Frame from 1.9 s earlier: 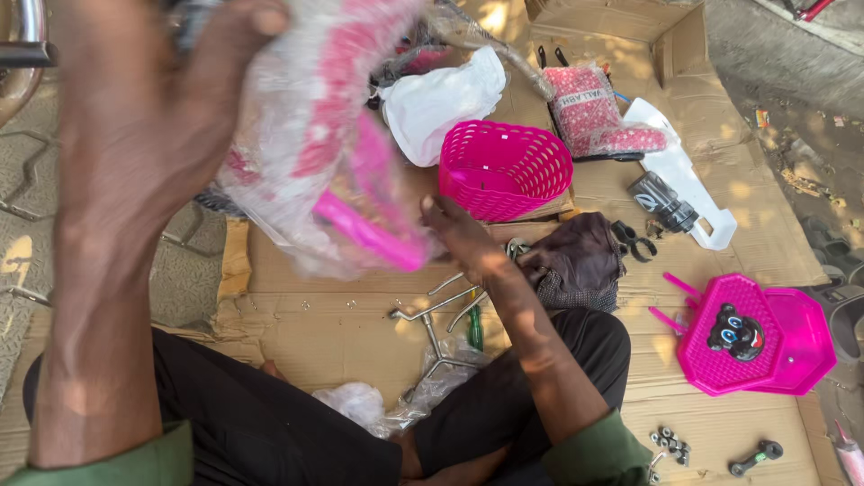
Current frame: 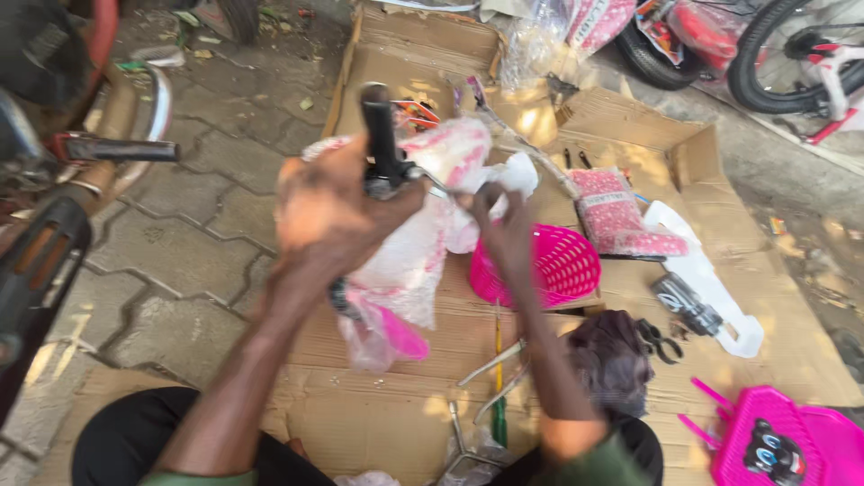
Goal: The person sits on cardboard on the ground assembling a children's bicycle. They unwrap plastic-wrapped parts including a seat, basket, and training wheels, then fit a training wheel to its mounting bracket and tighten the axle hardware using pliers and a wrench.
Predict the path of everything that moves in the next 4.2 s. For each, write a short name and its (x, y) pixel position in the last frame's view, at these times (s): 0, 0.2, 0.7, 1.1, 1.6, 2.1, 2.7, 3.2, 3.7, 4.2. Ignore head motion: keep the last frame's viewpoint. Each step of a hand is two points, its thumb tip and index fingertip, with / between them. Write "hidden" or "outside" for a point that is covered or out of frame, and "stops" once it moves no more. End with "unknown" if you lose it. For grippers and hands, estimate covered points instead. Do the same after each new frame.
plastic-wrapped pink bicycle seat with backrest and post: (398, 229) (406, 232) (414, 241) (425, 242) (402, 242) (419, 240) (405, 241) (427, 241) (416, 243) (399, 247)
silver offset ring wrench: (443, 190) (477, 208) (481, 189) (534, 159) (507, 132) (522, 192) (458, 200) (522, 132) (538, 176) (452, 211)
left hand: (424, 185)/(397, 171) (441, 198)/(411, 156) (438, 191)/(422, 153) (461, 201)/(438, 158) (433, 193)/(413, 151) (460, 199)/(429, 165) (440, 191)/(416, 144) (458, 195)/(437, 159) (447, 195)/(422, 147) (425, 201)/(394, 178)
right hand: (461, 189)/(484, 193) (492, 216)/(502, 218) (506, 177)/(504, 174) (569, 167)/(594, 137) (524, 150)/(568, 114) (523, 199)/(555, 184) (472, 214)/(472, 231) (546, 149)/(575, 112) (533, 189)/(562, 167) (459, 206)/(466, 230)

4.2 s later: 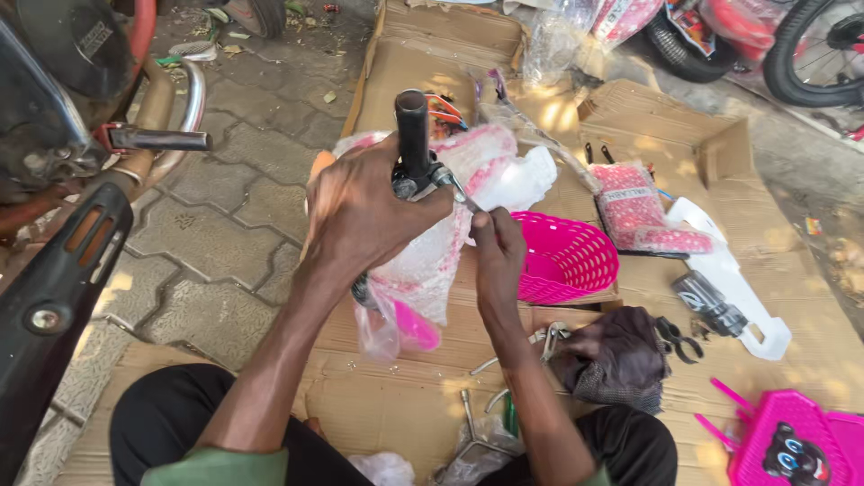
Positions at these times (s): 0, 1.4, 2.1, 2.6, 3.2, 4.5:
plastic-wrapped pink bicycle seat with backrest and post: (416, 236) (427, 230) (439, 234) (429, 234) (424, 229) (438, 233)
silver offset ring wrench: (468, 203) (526, 120) (549, 138) (494, 200) (474, 195) (533, 127)
left hand: (442, 192)/(413, 169) (455, 192)/(430, 172) (473, 190)/(441, 172) (460, 193)/(440, 148) (455, 193)/(429, 174) (466, 203)/(438, 185)
right hand: (476, 199)/(483, 222) (558, 152)/(590, 107) (577, 162)/(614, 121) (504, 215)/(508, 223) (496, 194)/(508, 202) (575, 155)/(621, 111)

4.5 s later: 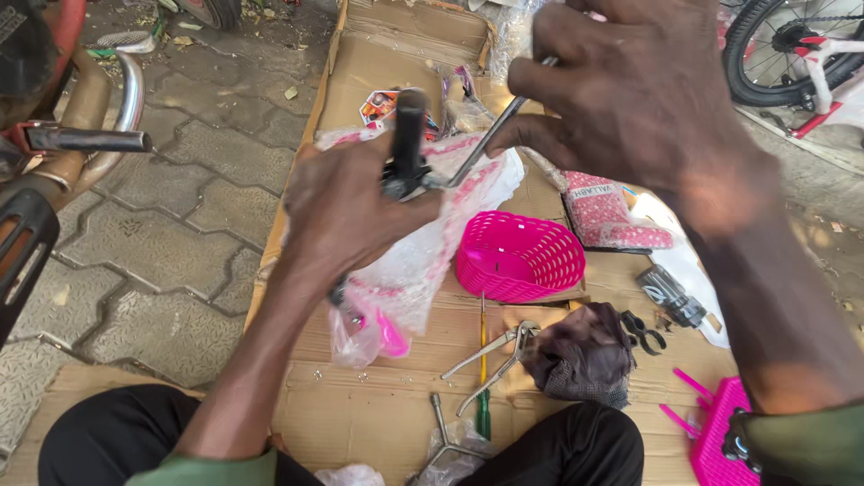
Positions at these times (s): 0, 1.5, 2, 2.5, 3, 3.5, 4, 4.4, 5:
plastic-wrapped pink bicycle seat with backrest and post: (402, 236) (395, 236) (369, 244) (394, 237) (380, 243) (400, 242) (399, 250) (407, 240) (399, 242)
silver offset ring wrench: (497, 126) (512, 154) (438, 213) (501, 137) (457, 215) (493, 129) (467, 209) (503, 131) (471, 208)
left hand: (430, 205)/(402, 186) (428, 199)/(400, 165) (395, 208)/(362, 190) (426, 209)/(395, 172) (408, 200)/(375, 160) (435, 198)/(410, 171) (443, 206)/(412, 160) (440, 199)/(413, 175) (438, 205)/(410, 169)
right hand: (539, 155)/(583, 111) (523, 176)/(559, 137) (447, 220)/(457, 225) (534, 154)/(565, 113) (471, 228)/(476, 234) (527, 139)/(568, 96) (484, 236)/(491, 248) (536, 148)/(573, 107) (490, 228)/(496, 234)

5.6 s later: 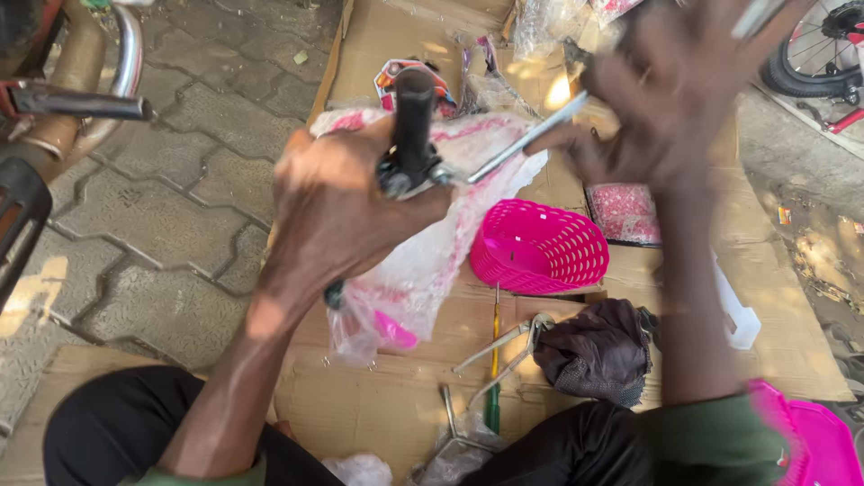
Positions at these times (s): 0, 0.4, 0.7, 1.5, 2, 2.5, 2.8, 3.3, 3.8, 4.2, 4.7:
plastic-wrapped pink bicycle seat with backrest and post: (405, 232) (405, 236) (426, 233) (427, 234) (401, 237) (380, 227) (369, 220) (482, 279) outside (823, 377) (823, 356)
silver offset ring wrench: (540, 131) (507, 199) (540, 128) (572, 173) (546, 130) (524, 215) (412, 319) (418, 327) (425, 335) stops
left hand: (443, 195)/(414, 168) (445, 195)/(413, 162) (470, 196)/(436, 165) (469, 195)/(434, 154) (431, 197)/(413, 150) (411, 204)/(358, 172) (384, 217)/(339, 202) (551, 369)/(579, 344) (405, 366)/(435, 348) (337, 301)/(342, 285) (355, 268)/(350, 251)
right hand: (553, 130)/(607, 94) (522, 201)/(543, 196) (584, 148)/(632, 95) (565, 170)/(601, 149) (548, 118)/(612, 92) (516, 246)/(496, 252) (433, 338)/(450, 315) (557, 337)/(540, 317) outside (849, 370)/(862, 375) (829, 331)/(837, 320)

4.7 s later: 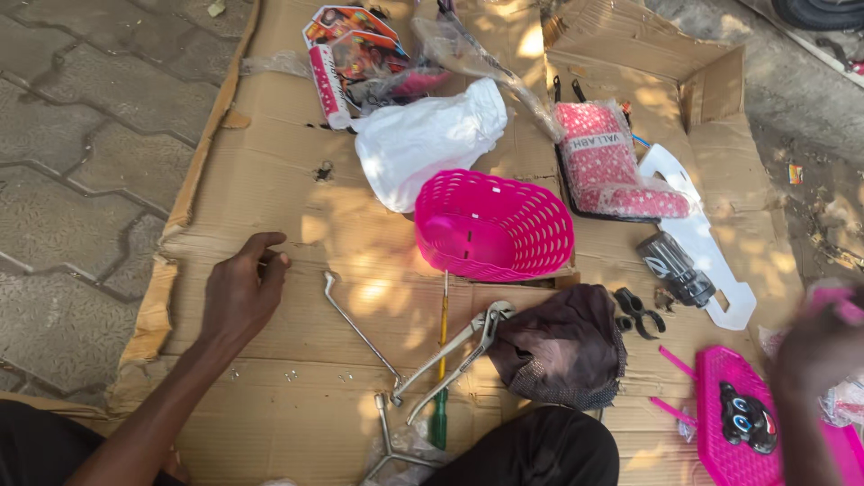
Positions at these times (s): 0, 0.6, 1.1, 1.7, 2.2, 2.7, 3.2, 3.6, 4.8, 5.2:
plastic-wrapped pink bicycle seat with backrest and post: (830, 337) (826, 361) stops
white plastic bag: (425, 138) (390, 149) (298, 205) (361, 240) (312, 259) (262, 242) (142, 340) (163, 380) (150, 317) (140, 310)
bunch of clear plastic wrappers: (398, 459) (398, 459) (398, 459) (398, 459) (398, 459) (398, 459) (398, 459) (398, 459) (334, 464) (378, 432)
left hand: (284, 258)/(280, 239) (301, 245)/(312, 253) (239, 229)/(298, 240) (314, 241)/(314, 259) (331, 32)/(358, 65) (229, 67)/(242, 95) (174, 287)/(142, 248) (222, 310)/(210, 281) (170, 257)/(135, 219) (167, 300)/(125, 247)
right hand: (839, 309)/(849, 296) (464, 108)/(477, 104) (283, 241)/(283, 223) (371, 326)/(395, 291) (519, 166)/(528, 148) (401, 207)/(409, 182) (158, 357)/(188, 301) (189, 452)/(152, 408) outside/(260, 435) (313, 476)/(284, 451)

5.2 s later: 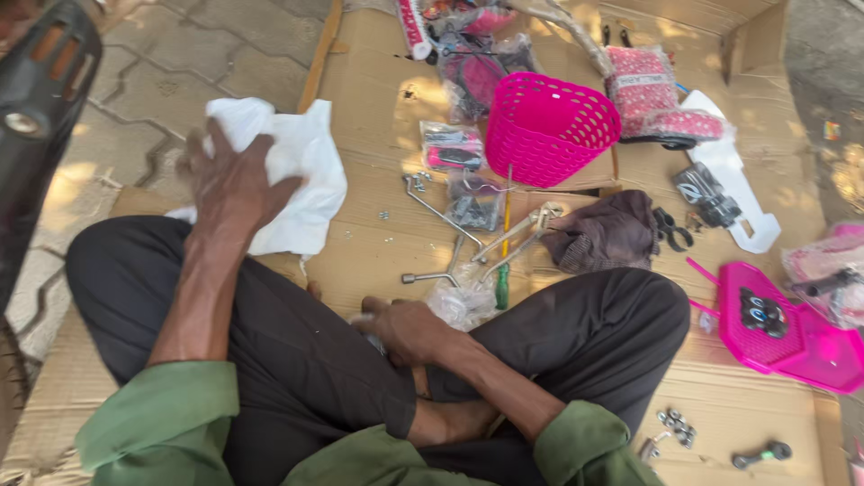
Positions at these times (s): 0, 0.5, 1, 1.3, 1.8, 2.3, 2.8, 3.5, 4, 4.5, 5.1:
white plastic bag: (286, 175) (299, 173) (338, 129) (330, 122) (326, 123) (327, 130) (326, 136) (307, 105) (263, 132) (319, 122) (249, 81)
bunch of clear plastic wrappers: (445, 308) (539, 208) (480, 291) (473, 292) (623, 167) (536, 245) (579, 220) (785, 173) (354, 75) hidden hidden
dark purple cloth: (603, 232) (603, 232) (603, 232) (603, 232) (603, 232) (603, 232) (603, 232) (565, 213) stops
left hand: (292, 183)/(266, 136) (268, 156)/(264, 127) (262, 116)/(281, 93) (270, 134)/(287, 94) (239, 136)/(259, 89) (319, 130)/(337, 88) (329, 116)/(343, 122) (293, 103)/(270, 57) (336, 161)/(323, 91) (391, 234)/(437, 164) (216, 113)/(207, 47)
right hand: (389, 344)/(366, 324) (560, 216)/(565, 183) (438, 325)/(429, 293) (439, 330)/(422, 311) (641, 197)/(643, 181) (536, 318)/(549, 251) (586, 264)/(592, 242) (715, 234)/(700, 219) (373, 155)/(341, 143) (326, 147)/(319, 133) (522, 241)/(571, 175)

